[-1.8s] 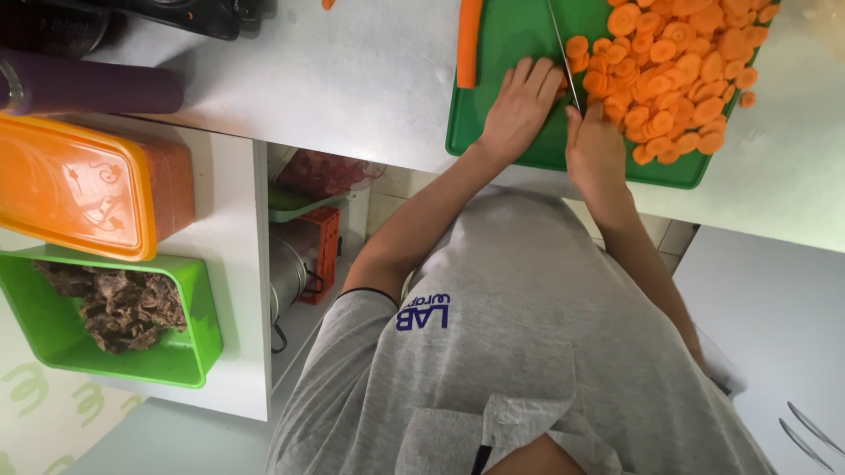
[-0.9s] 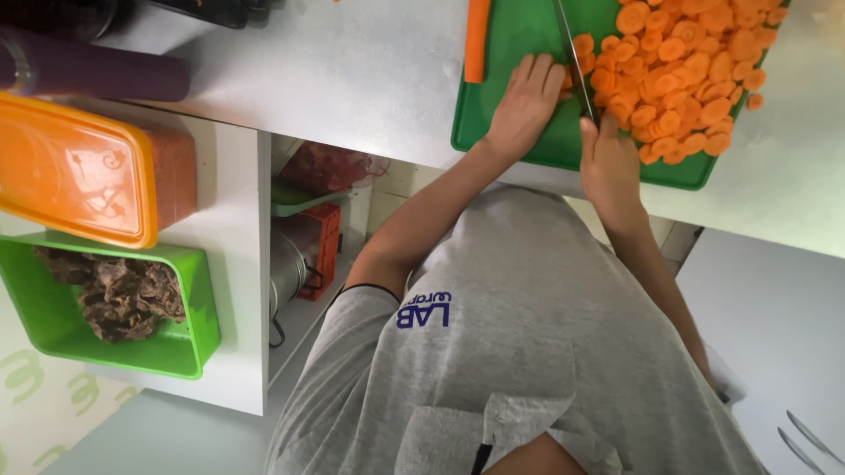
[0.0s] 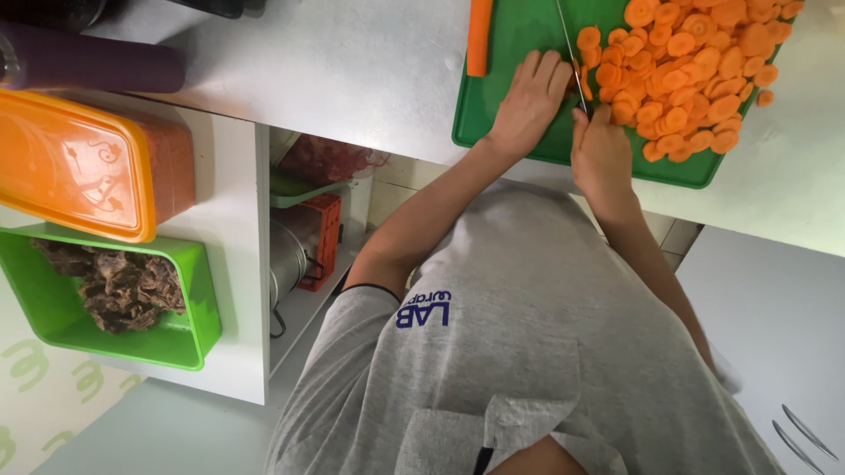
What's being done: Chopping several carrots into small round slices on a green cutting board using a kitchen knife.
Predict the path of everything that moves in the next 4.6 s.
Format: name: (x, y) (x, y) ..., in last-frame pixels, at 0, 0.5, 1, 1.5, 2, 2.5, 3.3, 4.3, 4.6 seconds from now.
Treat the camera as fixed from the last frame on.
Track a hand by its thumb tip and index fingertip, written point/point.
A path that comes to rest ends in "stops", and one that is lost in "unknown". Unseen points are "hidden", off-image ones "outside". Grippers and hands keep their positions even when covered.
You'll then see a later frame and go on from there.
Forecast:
kitchen knife with black handle: (573, 61) (600, 55) (587, 68) (582, 45) (579, 61) (582, 64) (577, 63) (577, 80) (579, 78)
right hand: (575, 110)/(592, 121) (605, 110)/(606, 119) (595, 128)/(601, 137) (592, 99)/(596, 113) (582, 119)/(600, 128) (590, 128)/(603, 137) (580, 124)/(600, 133) (587, 146)/(606, 155) (592, 146)/(608, 158)

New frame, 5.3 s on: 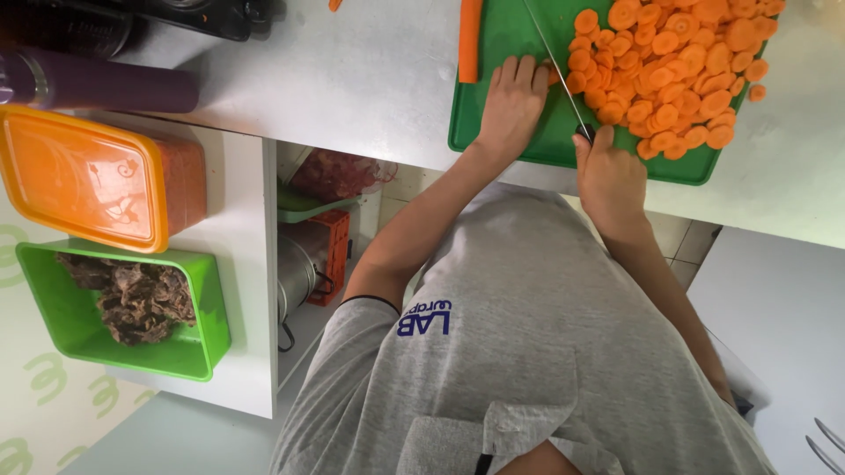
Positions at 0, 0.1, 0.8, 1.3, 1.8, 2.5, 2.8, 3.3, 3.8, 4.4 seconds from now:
kitchen knife with black handle: (560, 77) (560, 75) (554, 76) (554, 72) (561, 79) (563, 86) (574, 96) (580, 115) (595, 68) (586, 78)
short carrot piece: (549, 77) (550, 75) (549, 83) (549, 78) (548, 80) (541, 67) (540, 64) (526, 77) (536, 91) (572, 62)
left hand: (537, 88)/(543, 69) (537, 89)/(543, 72) (541, 89)/(540, 81) (536, 92)/(538, 81) (534, 90)/(537, 81) (536, 73)/(531, 60) (537, 73)/(530, 57) (521, 91)/(521, 62) (531, 105)/(533, 75) (558, 73)/(566, 51)
right hand: (574, 140)/(598, 147) (572, 138)/(597, 146) (562, 130)/(585, 140) (563, 123)/(588, 137) (571, 127)/(594, 140) (576, 142)/(601, 156) (594, 149)/(618, 163) (601, 180)/(621, 190) (606, 125)/(623, 137) (595, 145)/(612, 156)

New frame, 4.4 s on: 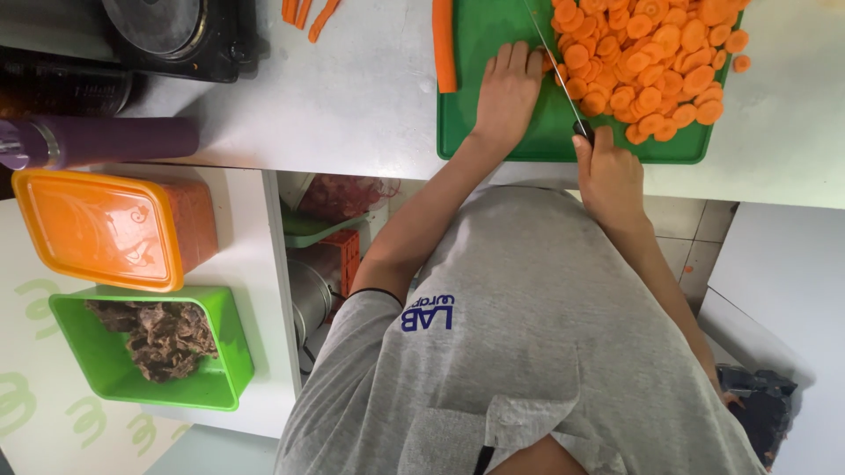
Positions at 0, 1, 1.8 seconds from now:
kitchen knife with black handle: (558, 75) (569, 88) (579, 71)
short carrot piece: (543, 62) (514, 99) (541, 83)
left hand: (531, 74)/(536, 53) (505, 112)/(506, 89) (529, 96)/(535, 68)
right hand: (576, 139)/(595, 147) (589, 143)/(612, 147) (588, 129)/(611, 125)

